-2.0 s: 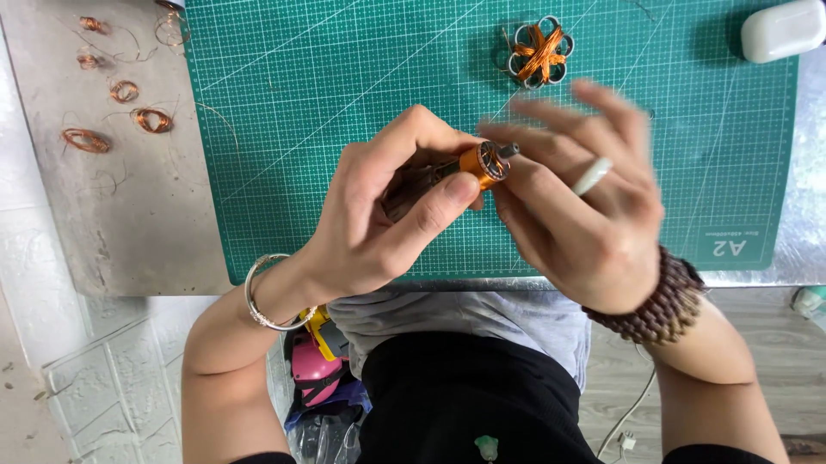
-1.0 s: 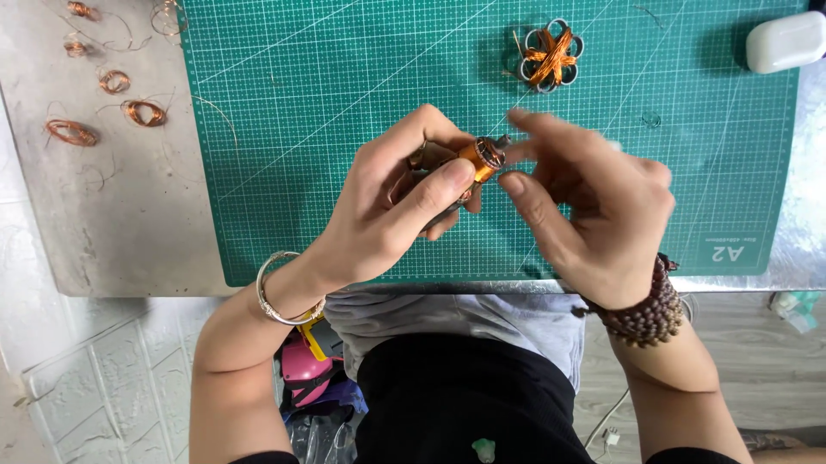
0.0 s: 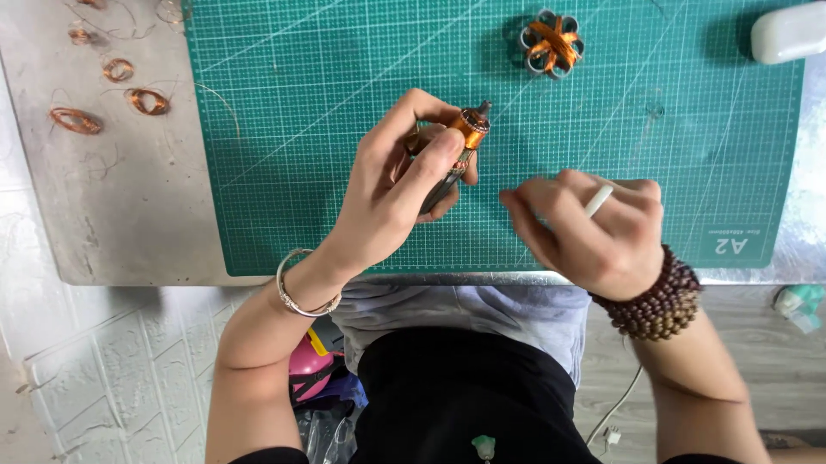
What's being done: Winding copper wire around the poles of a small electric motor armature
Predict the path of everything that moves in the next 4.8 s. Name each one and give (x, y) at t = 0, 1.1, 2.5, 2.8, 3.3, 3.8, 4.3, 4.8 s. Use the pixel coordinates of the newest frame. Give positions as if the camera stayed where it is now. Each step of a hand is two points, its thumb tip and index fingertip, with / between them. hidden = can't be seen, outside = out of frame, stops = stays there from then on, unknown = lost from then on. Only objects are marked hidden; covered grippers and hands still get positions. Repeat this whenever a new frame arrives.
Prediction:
small motor armature with copper winding: (452, 162) (493, 216) (537, 254) (544, 254) (472, 196) (437, 188) (390, 175) (445, 190)
thin copper wire strand: (501, 193) hidden (536, 218) (529, 209) (520, 194) (497, 162) (495, 165) (492, 171)
left hand: (456, 142)/(461, 144) (530, 244)/(537, 212) (527, 250)/(518, 237) (538, 261)/(549, 228) (500, 214)/(501, 177) (454, 198)/(460, 168) (403, 184)/(415, 155) (465, 197)/(466, 179)
right hand: (505, 191)/(529, 196) (539, 208)/(556, 185) (544, 232)/(533, 218) (539, 221)/(530, 214) (524, 201)/(527, 185) (593, 173)/(582, 197) (669, 150)/(725, 59) (493, 168)/(505, 182)

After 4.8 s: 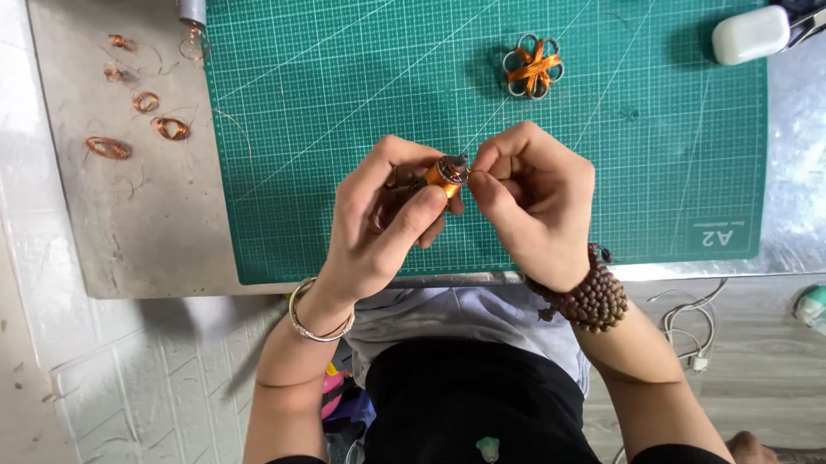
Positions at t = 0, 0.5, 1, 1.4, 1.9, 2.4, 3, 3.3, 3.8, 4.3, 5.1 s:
small motor armature with copper winding: (426, 186) (411, 212) (298, 312) (187, 373) (234, 243) (458, 226) (461, 201) (425, 163) (424, 138) (456, 190) (470, 220)
thin copper wire strand: (470, 171) (495, 185) (430, 177) (427, 155) hidden hidden hidden hidden (489, 158) hidden hidden
left hand: (442, 190)/(445, 177) (432, 220)/(434, 183) (308, 338)/(319, 276) (163, 410)/(191, 328) (255, 257)/(269, 212) (501, 244)/(501, 181) (501, 230)/(482, 173) (467, 202)/(442, 127) (465, 170)/(440, 104) (485, 220)/(465, 166) (498, 245)/(487, 188)
right hand: (471, 168)/(482, 181) (541, 136)/(536, 153) (623, 128)/(614, 140) (677, 123)/(661, 141) (697, 123)/(795, 25) (504, 178)/(477, 165) (502, 151)/(499, 153) (508, 141)/(501, 142) (508, 164)/(498, 153) (524, 150)/(502, 155) (515, 175)/(502, 179)

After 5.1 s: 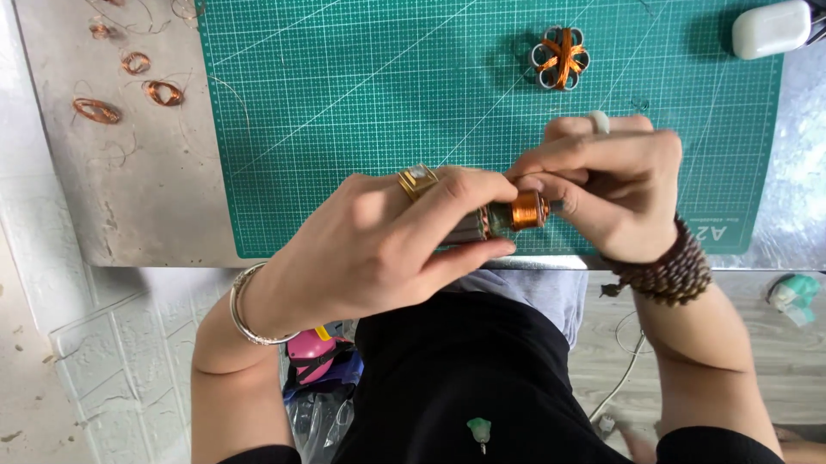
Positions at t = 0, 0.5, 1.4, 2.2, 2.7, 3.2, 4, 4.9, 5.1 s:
small motor armature with copper winding: (483, 223) (455, 167) (480, 227) (473, 211) (454, 171) (469, 203) (494, 236) (446, 170) (445, 167)
thin copper wire strand: hidden (500, 187) (526, 144) (504, 177) (492, 196) (494, 189) (497, 178) (485, 182) (484, 186)
left hand: (508, 247)/(503, 193) (488, 204)/(472, 133) (493, 237)/(466, 215) (494, 235)/(481, 187) (483, 216)/(472, 139) (494, 222)/(469, 178) (499, 228)/(483, 206) (486, 209)/(455, 141) (482, 205)/(458, 135)
right hand: (528, 175)/(514, 177) (509, 191)/(513, 182) (520, 184)/(516, 171) (518, 209)/(521, 206) (503, 197)/(502, 197) (508, 205)/(502, 182) (501, 174)/(507, 175) (500, 182)/(496, 180) (497, 189)/(494, 180)

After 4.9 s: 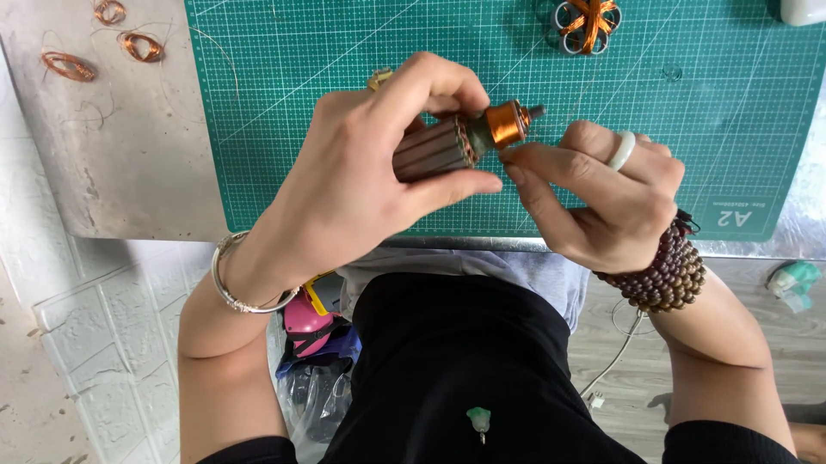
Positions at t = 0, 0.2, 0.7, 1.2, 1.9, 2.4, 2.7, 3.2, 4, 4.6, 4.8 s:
small motor armature with copper winding: (460, 142) (458, 138) (472, 160) (479, 180) (471, 170) (480, 194) (487, 206) (520, 213) (397, 212) (372, 257) (343, 262)
thin copper wire strand: (501, 157) (500, 161) hidden hidden hidden hidden (509, 160) (504, 159) (482, 164) (487, 152) (457, 133)
left hand: (503, 189)/(472, 108) (497, 183)/(475, 100) (499, 192)/(484, 130) (505, 200)/(478, 157) (498, 202)/(492, 144) (496, 210)/(484, 175) (497, 210)/(486, 177) (520, 201)/(500, 188) (448, 216)/(423, 164) (416, 276)/(391, 208) (397, 276)/(363, 202)
right hand: (518, 157)/(513, 155) (514, 166)/(511, 155) (555, 149)/(523, 155) (532, 156)/(518, 149) (534, 172)/(525, 164) (524, 167)/(516, 138) (523, 157)/(519, 143) (513, 158)/(518, 151) (521, 148)/(525, 158) (563, 104)/(562, 109) (607, 70)/(604, 78)

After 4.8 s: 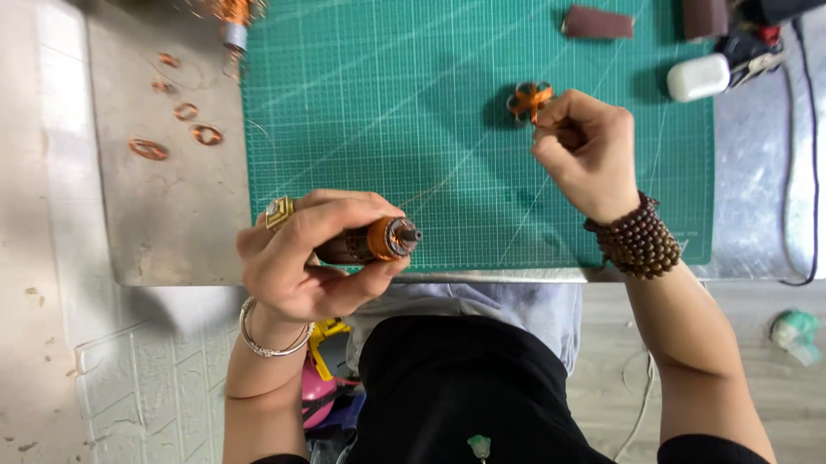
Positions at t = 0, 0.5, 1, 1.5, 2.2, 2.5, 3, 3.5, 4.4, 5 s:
small motor armature with copper winding: (361, 244) (317, 231) (232, 203) (145, 182) (425, 187) (423, 180) (443, 193) (436, 182) (443, 177) (488, 231)
thin copper wire strand: (441, 186) (431, 126) (415, 115) (400, 110) hidden hidden hidden hidden (480, 184) (492, 208)
left hand: (396, 251)/(374, 206) (370, 244)/(324, 171) (265, 213)/(223, 162) (165, 197)/(132, 142) (464, 198)/(435, 149) (465, 198)/(438, 145) (485, 223)/(451, 172) (475, 219)/(442, 165) (470, 201)/(450, 167) (483, 226)/(463, 220)
right hand: (544, 137)/(542, 142) (619, 71)/(619, 83) (624, 64)/(635, 80) (615, 81)/(626, 81) (473, 166)/(460, 111) (481, 161)/(493, 177) (503, 167)/(503, 178) (494, 172)/(494, 170) (495, 196)/(491, 183) (507, 204)/(494, 186)

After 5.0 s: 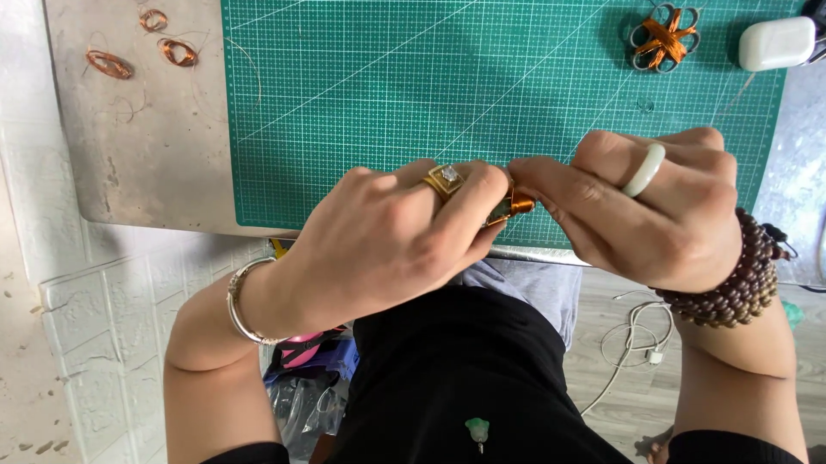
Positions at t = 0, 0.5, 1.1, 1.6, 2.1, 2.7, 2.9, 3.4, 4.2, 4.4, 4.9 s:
small motor armature with copper winding: (501, 211) (526, 225) (537, 239) (531, 213) (531, 209) (526, 220) (522, 235) (461, 154) outside outside outside
thin copper wire strand: (510, 183) (507, 184) (507, 191) hidden hidden (665, 151) hidden hidden hidden hidden outside
left hand: (496, 204)/(473, 194) (514, 208)/(502, 204) (526, 231)/(512, 226) (519, 210)/(509, 206) (516, 221)/(514, 206) (517, 217)/(509, 205) (511, 237)/(510, 219) (500, 166)/(482, 124) outside outside outside
right hand: (531, 182)/(517, 156) (522, 179)/(518, 174) (522, 182)/(519, 184) (603, 194)/(603, 137) (524, 215)/(534, 198) (580, 190)/(558, 185) (529, 204)/(514, 195) (515, 166)/(502, 156) outside outside outside

